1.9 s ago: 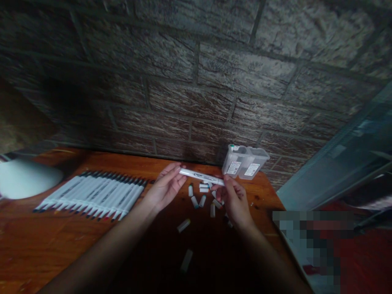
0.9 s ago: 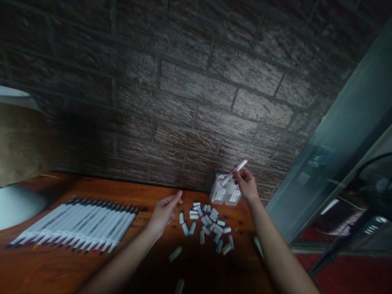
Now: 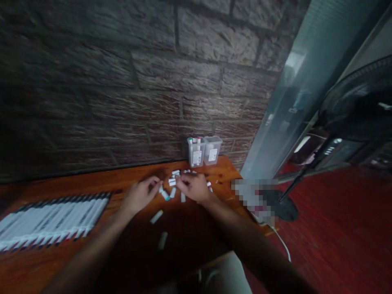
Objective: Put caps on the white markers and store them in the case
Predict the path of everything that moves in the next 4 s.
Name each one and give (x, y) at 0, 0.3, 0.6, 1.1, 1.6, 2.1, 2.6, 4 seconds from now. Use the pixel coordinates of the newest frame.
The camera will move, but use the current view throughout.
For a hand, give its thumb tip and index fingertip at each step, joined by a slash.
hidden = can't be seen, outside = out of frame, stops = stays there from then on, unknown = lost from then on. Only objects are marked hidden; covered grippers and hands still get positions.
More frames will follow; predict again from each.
white marker with yellow tips: (98, 214) (101, 209) (104, 205) (143, 198) (145, 186) (147, 188) (141, 182) (144, 184)
white cap with yellow end: (157, 216) (157, 216) (157, 216) (157, 216) (157, 216) (157, 216) (157, 216) (164, 192)
right hand: (177, 182)/(183, 192) (190, 172)/(196, 185) (189, 173)/(194, 187) (188, 175)/(192, 189) (178, 183)/(178, 185) (175, 188)/(176, 195) (163, 218)/(155, 216) (167, 197)/(168, 192)

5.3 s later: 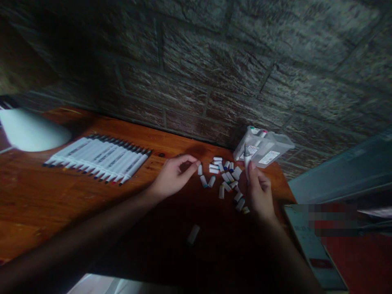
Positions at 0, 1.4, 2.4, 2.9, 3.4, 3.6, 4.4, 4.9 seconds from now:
white marker with yellow tips: (248, 169) (230, 163) (215, 179) (197, 198) (225, 165) (258, 153) (245, 169) (241, 175)
white cap with yellow end: hidden hidden hidden hidden hidden (248, 173) (197, 180) (186, 194)
white cap with yellow end: hidden hidden (201, 167) (178, 189) (215, 153) (268, 130) (285, 165) (288, 164)
left hand: (201, 165)/(202, 167) (207, 170)/(208, 177) (197, 164)/(201, 163) (183, 142)/(201, 162) (182, 147)/(185, 147) (180, 152)/(178, 156) (191, 147)/(183, 168) (190, 148)/(182, 168)
right hand: (248, 165)/(242, 178) (206, 175)/(223, 176) (211, 181)/(206, 179) (191, 200)/(188, 196) (226, 172)/(220, 176) (261, 148)/(253, 152) (239, 176)/(238, 157) (237, 186)/(239, 154)

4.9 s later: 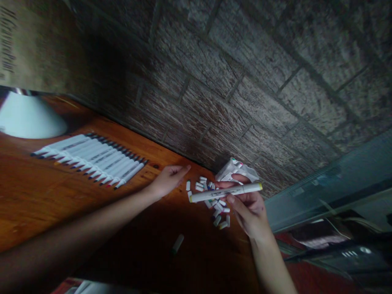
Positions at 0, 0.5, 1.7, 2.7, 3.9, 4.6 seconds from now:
white marker with yellow tips: (225, 193) (249, 161) (238, 173) stops
white marker with green tips: (131, 174) (131, 174) (154, 178) (208, 195) (228, 187) (235, 199)
white cap with yellow end: (254, 188) (258, 158) (242, 170) stops
left hand: (191, 166)/(180, 181) (187, 173)/(191, 170) (162, 179)/(150, 181) (201, 201)/(202, 200) (196, 195)/(196, 197) (193, 183)/(193, 181)
right hand: (227, 197)/(229, 178) (247, 159)/(256, 155) (230, 188)/(224, 186) (215, 195)/(209, 189) (237, 183)/(232, 179) (232, 187)/(228, 192)

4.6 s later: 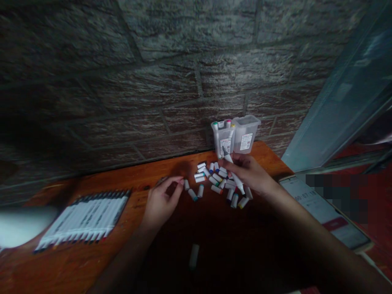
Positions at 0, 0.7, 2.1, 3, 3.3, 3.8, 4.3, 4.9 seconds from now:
white marker with green tips: (234, 172) (236, 166) (251, 155) (236, 170) (239, 168) (235, 170) (231, 171) (220, 181)
white cap with bright green end: (186, 185) (178, 186) (182, 185) stops
white cap with dark green end: (194, 256) (194, 256) (194, 256) (196, 253) (198, 218) (200, 213) stops
left hand: (184, 183)/(185, 180) (182, 185)/(182, 184) (187, 185)/(181, 174) (195, 270)/(200, 245) (201, 229)/(203, 221) (203, 217)/(203, 216) (202, 211)/(203, 214) (199, 202)/(200, 205)
right hand: (220, 162)/(223, 169) (229, 148)/(228, 160) (250, 138)/(252, 149) (228, 178)/(229, 182) (230, 171)/(237, 178) (230, 174)/(234, 180) (226, 174)/(228, 179) (215, 185)/(219, 184)

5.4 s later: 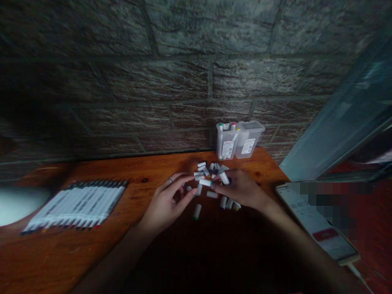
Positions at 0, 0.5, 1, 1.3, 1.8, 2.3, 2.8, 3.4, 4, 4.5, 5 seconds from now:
white marker with green tips: (224, 178) (219, 183) (227, 181) (223, 178) (221, 177) (220, 178) (219, 180) (214, 188) (221, 180) (218, 181) (220, 187)
white cap with teal-green end: (206, 183) (196, 191) (193, 185) (188, 183) (190, 184) (194, 187) (200, 190) (201, 192) (201, 195) (197, 193) (200, 202)
left hand: (195, 192)/(197, 180) (197, 197)/(202, 187) (194, 188)/(193, 180) (189, 181)/(186, 182) (191, 183)/(187, 185) (196, 187)/(194, 191) (200, 193)/(198, 196) (207, 213)/(208, 213) (206, 203)/(206, 204) (205, 199)/(206, 199) (206, 205)/(203, 213)
right hand: (213, 187)/(210, 188) (207, 191)/(201, 192) (214, 167)/(211, 179) (213, 166)/(208, 179) (209, 172)/(208, 178) (209, 171)/(209, 179) (208, 174)/(208, 183) (198, 197)/(204, 204) (200, 182)/(203, 190) (206, 176)/(207, 186) (207, 180)/(210, 193)

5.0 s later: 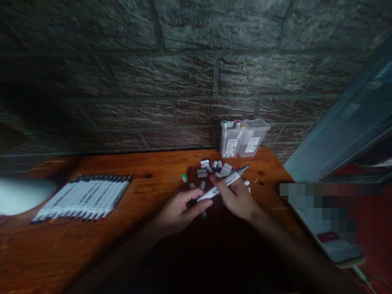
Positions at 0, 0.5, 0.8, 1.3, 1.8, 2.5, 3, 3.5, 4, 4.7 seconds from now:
right hand: (211, 175)/(214, 189) (209, 178)/(212, 192) (208, 178)/(212, 191) (208, 180)/(213, 193) (206, 184)/(214, 198) (206, 183)/(216, 197) (206, 182)/(215, 196) (205, 184)/(214, 197) (207, 181)/(215, 196) (210, 176)/(213, 190)

